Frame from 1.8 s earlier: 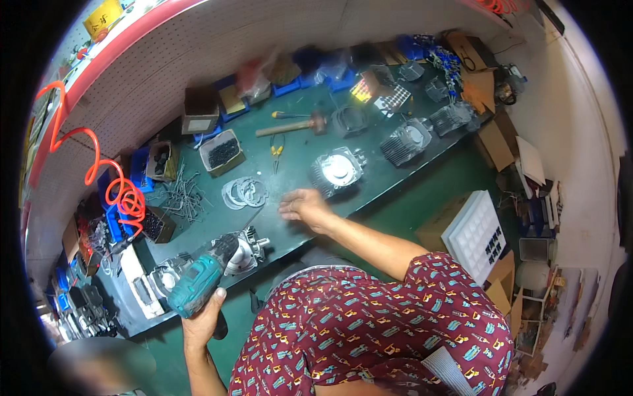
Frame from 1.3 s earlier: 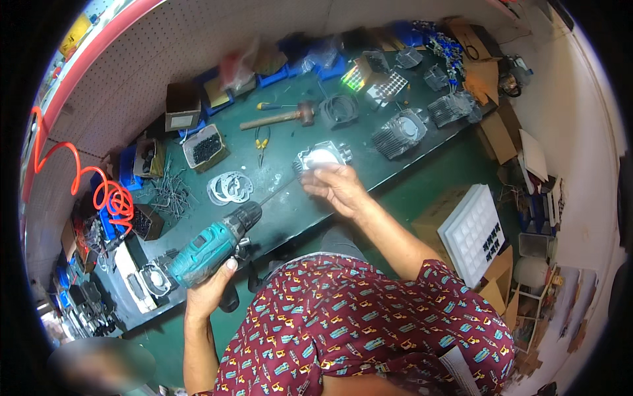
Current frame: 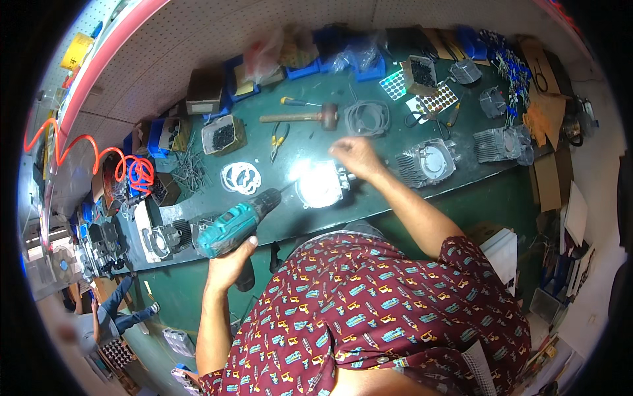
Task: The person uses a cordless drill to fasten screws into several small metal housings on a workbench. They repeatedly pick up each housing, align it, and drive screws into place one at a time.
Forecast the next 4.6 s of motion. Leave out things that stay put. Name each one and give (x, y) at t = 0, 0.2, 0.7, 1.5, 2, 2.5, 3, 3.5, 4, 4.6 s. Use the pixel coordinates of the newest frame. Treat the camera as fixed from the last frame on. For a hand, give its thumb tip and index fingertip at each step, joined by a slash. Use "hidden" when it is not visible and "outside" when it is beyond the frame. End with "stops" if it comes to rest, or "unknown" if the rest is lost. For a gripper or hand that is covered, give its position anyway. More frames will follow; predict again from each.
teal cordless drill: (233, 227) (242, 221) (263, 172) (268, 175) (246, 235) (258, 202) (266, 184) (297, 158) (270, 156) (258, 224)
left hand: (254, 242)/(248, 230) (261, 236)/(256, 224) (271, 195)/(266, 178) (280, 204)/(274, 181) (267, 252)/(260, 234) (273, 223)/(272, 197) (270, 206)/(264, 181) (276, 175)/(272, 160) (267, 179)/(264, 162) (274, 241)/(270, 228)
right hand: (329, 154)/(331, 149) (327, 171)/(326, 158) (327, 172)/(318, 163) (320, 174)/(314, 163) (377, 171)/(373, 166) (331, 175)/(335, 159) (330, 177)/(333, 160) (330, 175)/(331, 162) (327, 173)/(332, 159) (369, 169)/(366, 168)

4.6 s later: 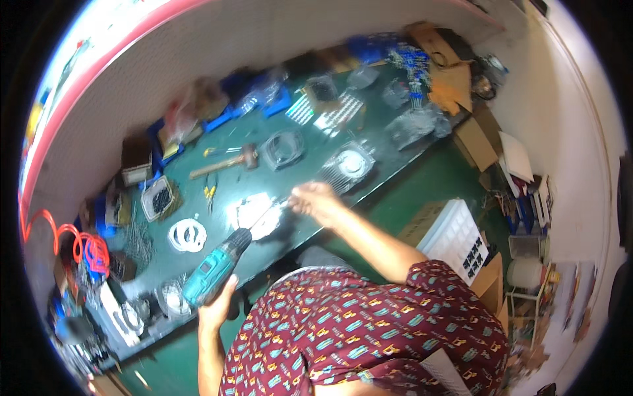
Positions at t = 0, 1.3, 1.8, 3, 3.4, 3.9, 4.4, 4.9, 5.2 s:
teal cordless drill: (213, 271) (238, 327) (236, 304) (244, 274) (249, 272) (229, 296) (235, 311) (239, 298) (242, 298)
finned metal housing: (256, 216) (255, 216) (256, 224) (256, 227) (253, 228) (257, 222) stops
left hand: (232, 282)/(225, 273) (262, 321)/(247, 320) (259, 301)/(243, 297) (258, 286)/(243, 284) (268, 285)/(251, 279) (256, 298)/(238, 289) (258, 304)/(247, 301) (259, 293)/(246, 289) (261, 294)/(245, 288)
right hand: (295, 191)/(293, 192) (251, 210)/(229, 200) (264, 222)/(234, 219) (263, 227)/(234, 222) (261, 228)/(229, 223) (249, 184)/(245, 189) (245, 197)/(244, 204) (243, 200)/(243, 196) (245, 205)/(242, 198)

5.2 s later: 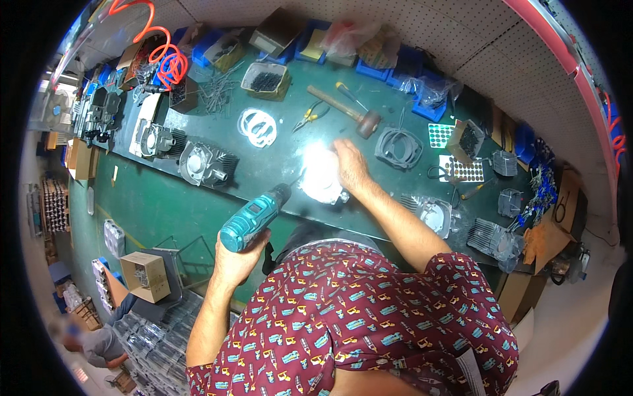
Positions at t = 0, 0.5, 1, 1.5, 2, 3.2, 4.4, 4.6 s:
teal cordless drill: (251, 221) (269, 163) (324, 122) (242, 185) (238, 219) (255, 211) (256, 167) (245, 189)
left hand: (268, 234)/(261, 216) (269, 190)/(270, 172) (297, 152)/(295, 138) (254, 209)/(249, 189) (262, 234)/(259, 226) (262, 228)/(254, 209) (263, 198)/(271, 167) (264, 218)/(259, 192)
right hand: (330, 156)/(333, 148) (324, 155)/(328, 150) (321, 150)/(324, 147) (335, 140)/(336, 135) (337, 147)/(334, 150) (332, 165)/(330, 157) (334, 158)/(333, 151) (364, 142)/(362, 133)

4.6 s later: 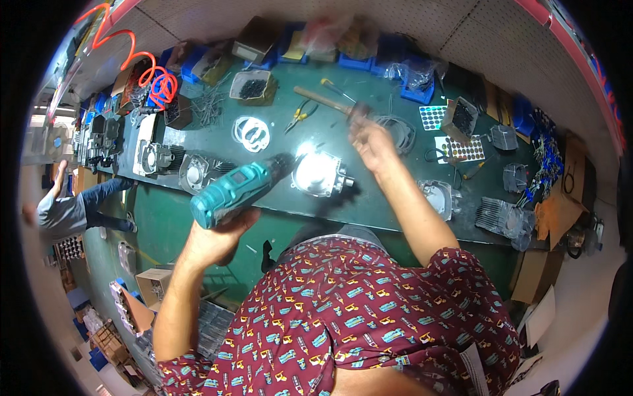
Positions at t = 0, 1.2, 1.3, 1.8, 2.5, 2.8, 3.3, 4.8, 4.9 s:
teal cordless drill: (235, 192) (247, 216) (248, 216) (246, 218) (241, 220) (241, 229) (258, 232) (263, 203) (255, 207)
left hand: (256, 218)/(250, 193) (270, 234)/(266, 219) (270, 234)/(267, 219) (270, 234)/(266, 220) (265, 237)/(261, 224) (263, 247)/(257, 233) (273, 250)/(267, 237) (274, 227)/(268, 206) (272, 227)/(265, 208)
right hand: (353, 134)/(350, 125) (353, 151)/(346, 144) (351, 151)/(344, 145) (350, 149)/(349, 147) (352, 151)/(347, 149) (346, 154)/(341, 151) (330, 169)/(331, 153) (325, 167)/(323, 153) (325, 167)/(324, 152)

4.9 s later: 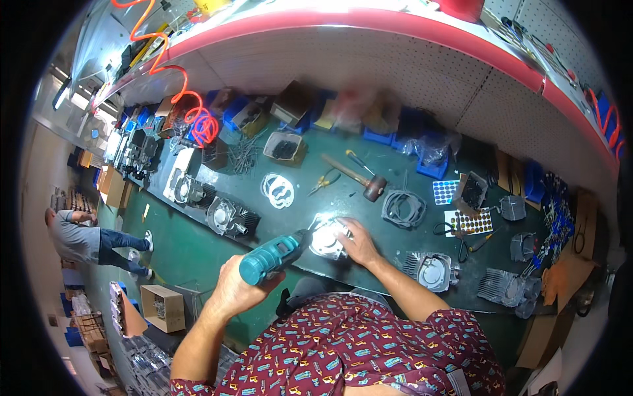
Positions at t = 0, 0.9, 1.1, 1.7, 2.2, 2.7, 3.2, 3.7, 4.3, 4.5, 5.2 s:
teal cordless drill: (272, 257) (206, 260) (203, 255) (213, 218) (322, 263) (358, 270) (342, 271) (363, 290) (436, 250) (433, 249) (396, 282)
left hand: (283, 277)/(280, 260) (217, 269)/(217, 266) (211, 263)/(211, 256) (226, 229)/(226, 214) (330, 286)/(335, 272) (364, 298)/(367, 283) (351, 294)/(352, 282) (372, 306)/(372, 294) (432, 273)/(425, 260) (429, 272)/(423, 258) (402, 308)/(403, 283)
right hand: (340, 233)/(341, 219) (291, 163)/(288, 163) (292, 157)/(292, 158) (320, 153)/(319, 153) (455, 250)/(452, 248) (475, 265)/(469, 266) (464, 256)/(458, 255) (434, 266)/(439, 255) (435, 264)/(437, 258) (435, 264)/(437, 258) (466, 253)/(460, 247)

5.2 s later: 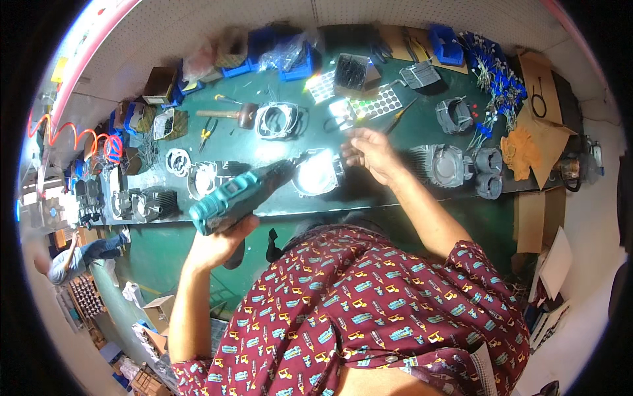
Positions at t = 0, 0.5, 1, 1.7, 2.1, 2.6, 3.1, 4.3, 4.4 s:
teal cordless drill: (235, 197) (232, 217) (229, 224) (267, 220) (332, 174) (312, 177) (243, 203) (227, 216) (230, 222)
left hand: (254, 223)/(249, 196) (256, 236)/(253, 222) (253, 242)/(250, 227) (278, 237)/(274, 227) (304, 188)/(297, 181) (307, 205)/(297, 188) (265, 229)/(261, 207) (251, 231)/(248, 219) (251, 233)/(246, 221)
right hand: (354, 139)/(345, 135) (336, 138)/(329, 147) (328, 146)/(324, 155) (335, 161)/(339, 150) (330, 156)/(333, 150) (332, 156)/(335, 149) (356, 145)/(350, 142) (326, 129)/(326, 138) (322, 131)/(324, 141)

